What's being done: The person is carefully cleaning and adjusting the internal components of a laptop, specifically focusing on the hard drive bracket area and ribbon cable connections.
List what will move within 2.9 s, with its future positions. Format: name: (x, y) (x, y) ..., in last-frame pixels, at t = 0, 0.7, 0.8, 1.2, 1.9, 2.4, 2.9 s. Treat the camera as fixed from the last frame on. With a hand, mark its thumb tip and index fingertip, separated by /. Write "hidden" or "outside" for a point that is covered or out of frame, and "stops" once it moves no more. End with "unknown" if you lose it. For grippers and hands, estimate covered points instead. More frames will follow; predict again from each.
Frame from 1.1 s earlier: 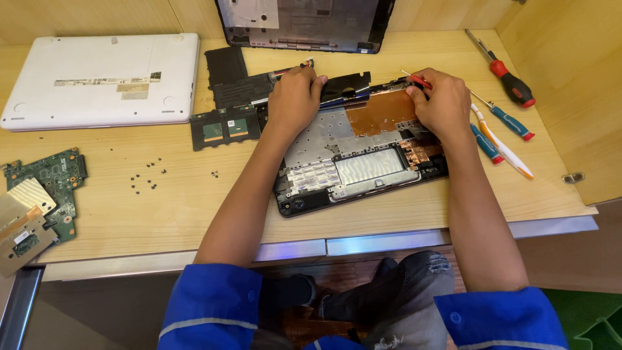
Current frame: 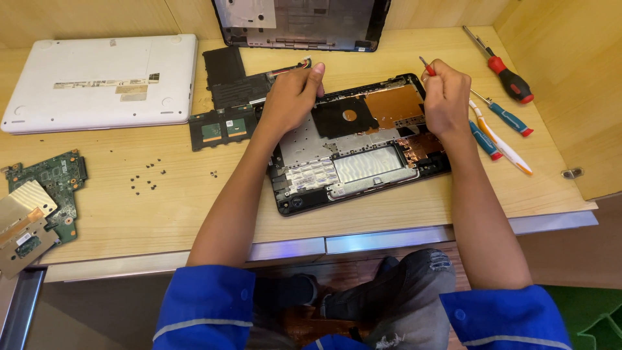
small red screwdriver: (429, 68) (392, 112) (397, 107) (409, 92) (404, 94) (386, 102) (376, 101)
left hand: (320, 64)/(319, 99) (327, 97)/(319, 101) (327, 96)/(319, 101) (380, 136)/(381, 131) (369, 104)/(365, 109) (360, 78)/(352, 100) (377, 95)/(364, 101)
right hand: (434, 81)/(440, 92) (388, 123)/(400, 128) (392, 116)/(402, 123) (404, 97)/(409, 108) (400, 100)/(403, 108) (382, 108)/(387, 115) (370, 107)/(375, 117)

